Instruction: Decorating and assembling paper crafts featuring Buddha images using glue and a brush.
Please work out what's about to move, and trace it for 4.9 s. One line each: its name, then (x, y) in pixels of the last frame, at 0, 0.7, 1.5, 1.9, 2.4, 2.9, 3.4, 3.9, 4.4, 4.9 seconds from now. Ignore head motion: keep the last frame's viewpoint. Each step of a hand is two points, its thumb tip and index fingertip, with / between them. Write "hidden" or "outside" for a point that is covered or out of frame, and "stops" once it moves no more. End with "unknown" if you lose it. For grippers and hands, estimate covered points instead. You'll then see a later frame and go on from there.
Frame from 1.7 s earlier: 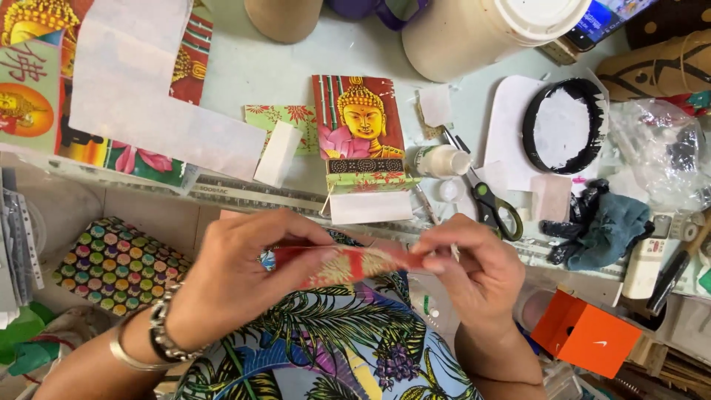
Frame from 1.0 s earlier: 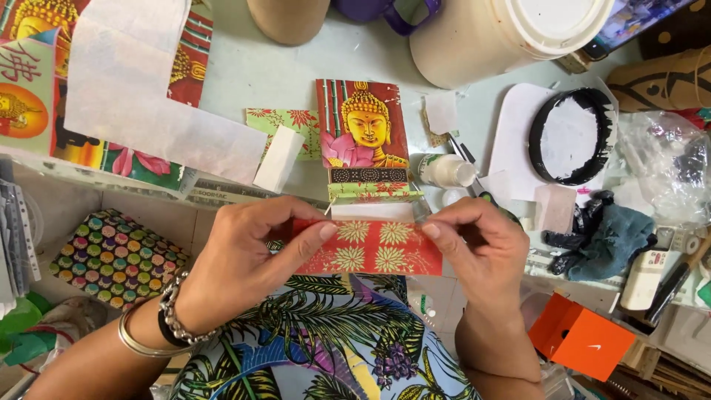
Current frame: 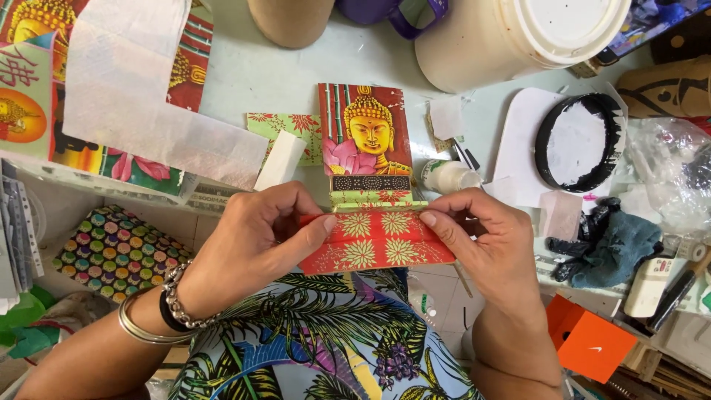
left hand: (327, 231)/(314, 239) (319, 229)/(305, 240) (314, 228)/(298, 242) (314, 228)/(299, 241) (311, 230)/(297, 242) (311, 232)/(296, 243) (310, 228)/(296, 241) (310, 227)/(295, 239) (298, 219)/(292, 209) (346, 258)/(348, 212)
right hand: (428, 222)/(431, 213) (424, 224)/(434, 221) (430, 226)/(447, 207) (430, 227)/(446, 206) (427, 226)/(443, 206) (430, 222)/(442, 206) (429, 221)/(442, 208) (427, 220)/(440, 208) (431, 221)/(438, 205) (412, 258)/(396, 220)

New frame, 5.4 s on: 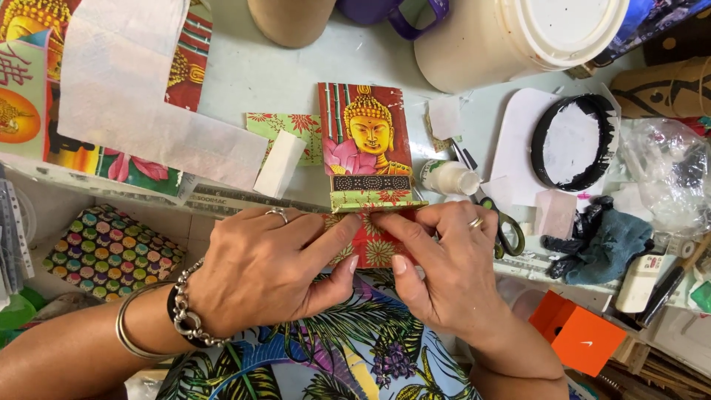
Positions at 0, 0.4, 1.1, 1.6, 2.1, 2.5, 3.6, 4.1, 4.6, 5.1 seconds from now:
red floral paper strip: (363, 240) (358, 240) (358, 235) (356, 234) (361, 230) (359, 230) (357, 231) (352, 232) (350, 226) (356, 208)
wooden paintbrush: hidden hidden hidden hidden hidden (457, 262) hidden hidden hidden (443, 239)
left hand: (346, 250)/(350, 216) (326, 244)/(334, 217) (336, 245)/(340, 212) (349, 210)/(325, 195) (342, 206)/(339, 189) (334, 212)/(334, 191) (345, 277)/(342, 206) (313, 232)/(345, 209) (325, 242)/(337, 221) (339, 206)/(323, 201)
right hand: (393, 259)/(381, 214) (414, 251)/(399, 215) (407, 251)/(389, 211) (377, 212)/(386, 188) (404, 208)/(403, 187) (427, 213)/(421, 192) (440, 248)/(411, 209) (397, 292)/(382, 212) (404, 246)/(410, 221) (436, 229)/(448, 223)

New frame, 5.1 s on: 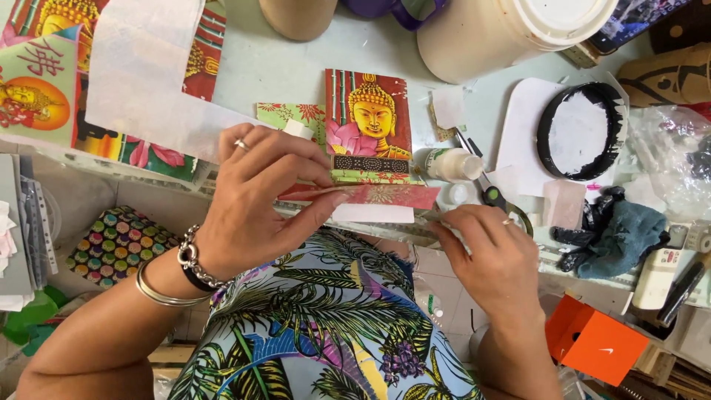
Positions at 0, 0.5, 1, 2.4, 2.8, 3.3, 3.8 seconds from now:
wooden paintbrush: (447, 231) (452, 234) (585, 281) (523, 238) (518, 257) (507, 226) (578, 208)
left hand: (341, 193)/(326, 187) (340, 189)/(329, 187) (341, 186)/(342, 183) (348, 191)/(346, 191) stops
right hand: (440, 221)/(450, 214) (458, 244)/(443, 227) (542, 235)/(539, 221) (438, 227)/(445, 218) (427, 237)/(431, 229) (421, 223)/(419, 213) (490, 204)/(483, 199)

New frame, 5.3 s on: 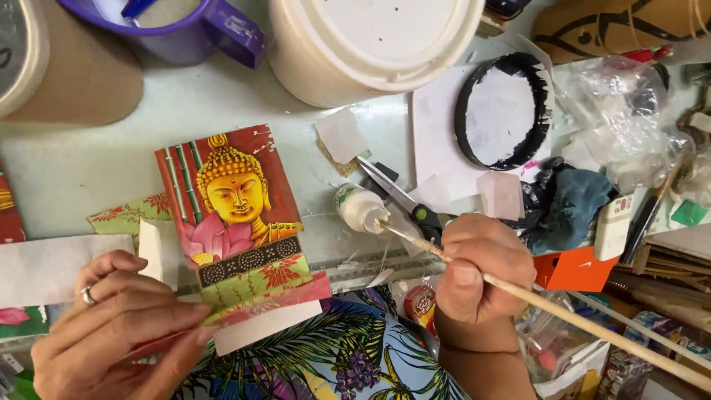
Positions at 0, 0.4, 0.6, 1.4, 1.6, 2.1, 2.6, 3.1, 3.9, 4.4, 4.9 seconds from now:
red floral paper strip: (235, 314) (245, 313) (247, 313) (250, 333) (252, 341) (254, 347) (257, 333) (255, 336) (260, 346) stops
wooden paintbrush: (550, 308) (554, 204) (559, 160) (481, 361) (447, 352) (442, 368) (489, 332) (503, 334) outside outside outside
left hand: (212, 327)/(198, 315) (219, 331)/(208, 320) (222, 330)/(210, 320) (226, 337)/(215, 340) (227, 341)/(220, 345) (230, 347)/(223, 350) (235, 340)/(224, 341) (231, 343)/(220, 346) (239, 345)/(231, 351) (234, 349)/(225, 356) (238, 348)/(231, 349)
right hand: (460, 261)/(456, 252) (447, 208)/(441, 208) (420, 202)/(419, 207) (426, 357)/(422, 332) (367, 343)/(360, 327) (350, 358)/(340, 348) (412, 329)/(405, 313) (427, 325)/(420, 312) (350, 375)/(358, 364) (341, 382)/(346, 371) (325, 380)/(332, 369)

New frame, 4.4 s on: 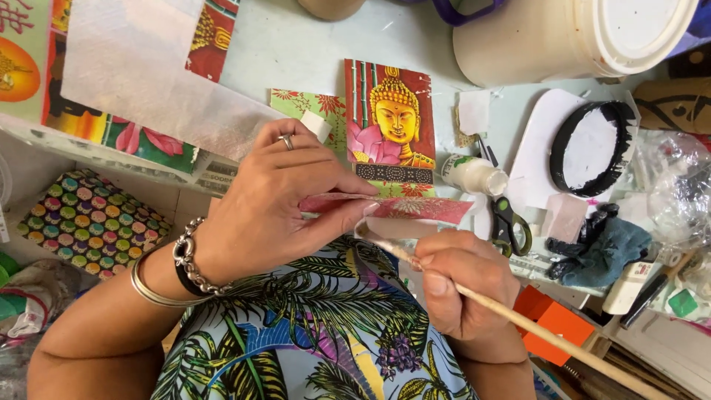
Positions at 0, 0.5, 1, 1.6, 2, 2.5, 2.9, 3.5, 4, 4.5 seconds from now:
red floral paper strip: (387, 208) (387, 210) (388, 206) (386, 202) (381, 200) (382, 197) (384, 197) (391, 200) (381, 226) (374, 226)
wooden paintbrush: (511, 316) (513, 317) (551, 327) (611, 280) (615, 266) (586, 279) (577, 298) (524, 227) (510, 252) (461, 242)
left hand: (368, 204)/(362, 204) (366, 207)/(365, 203) (366, 204)/(365, 201) (360, 203)/(357, 197) (356, 201)/(354, 196) (357, 197)/(355, 192) (362, 194)/(362, 194) (349, 202)/(352, 195) (342, 247)/(344, 242) (332, 239)/(367, 216)
right hand: (427, 271)/(428, 269) (413, 266)/(413, 267) (439, 286)/(439, 278) (522, 256)/(519, 250) (526, 243)/(521, 237) (510, 256)/(507, 249) (487, 267)/(480, 262) (447, 220)/(493, 220) (442, 254)/(479, 254) (398, 239)/(434, 237)

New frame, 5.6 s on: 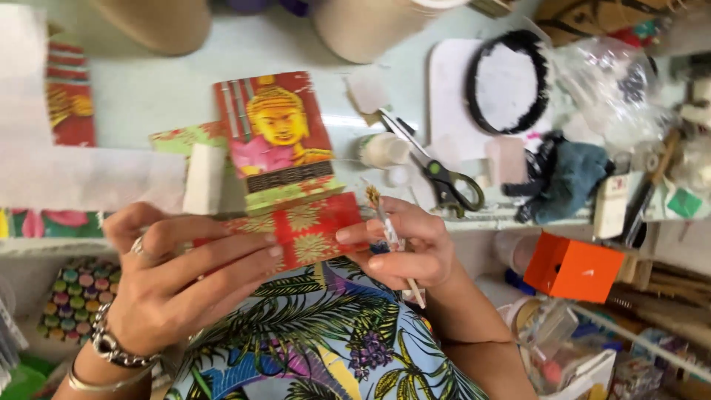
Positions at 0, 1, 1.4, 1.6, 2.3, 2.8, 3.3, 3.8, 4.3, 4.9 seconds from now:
red floral paper strip: (287, 233) (268, 242) (266, 239) (272, 242) (285, 228) (289, 233) (289, 231) (282, 233) (283, 234) (291, 229)
wooden paintbrush: (396, 247) (400, 165) stops
clear plastic sheet: (611, 98) (593, 79) (529, 204) (337, 256) (302, 253) (303, 254) (313, 249) (311, 263) (284, 266) (295, 261)
left hand: (265, 258)/(275, 254) (267, 266)/(282, 257) (253, 282)/(255, 281) (239, 270)/(223, 264) (242, 247)/(266, 233) (244, 240)/(265, 227) (249, 240)/(264, 230) (250, 254)/(265, 250) (240, 250)/(273, 231) (234, 248)/(269, 235)
right hand: (356, 245)/(376, 260) (596, 117)/(602, 99) (545, 244)/(576, 225) (379, 276)/(393, 298) (314, 292)/(313, 227) (301, 306)/(306, 214) (355, 301)/(347, 224) (375, 221)/(381, 218) (316, 256)/(298, 219) (337, 233)/(317, 219)

